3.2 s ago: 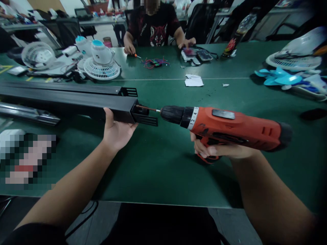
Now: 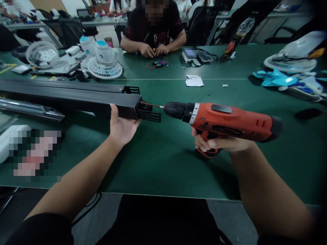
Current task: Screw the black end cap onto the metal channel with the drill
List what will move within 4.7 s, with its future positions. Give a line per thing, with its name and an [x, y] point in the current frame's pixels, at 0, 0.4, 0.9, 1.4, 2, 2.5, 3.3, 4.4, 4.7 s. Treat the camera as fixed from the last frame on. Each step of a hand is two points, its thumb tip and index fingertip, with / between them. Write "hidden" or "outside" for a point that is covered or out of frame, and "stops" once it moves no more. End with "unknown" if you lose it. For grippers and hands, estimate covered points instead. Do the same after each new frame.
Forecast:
left hand: [109, 100]/[133, 97] [110, 100]/[132, 95] [109, 101]/[132, 95] [110, 100]/[132, 96] [110, 103]/[127, 101] [112, 102]/[127, 102] [112, 102]/[129, 106] stops

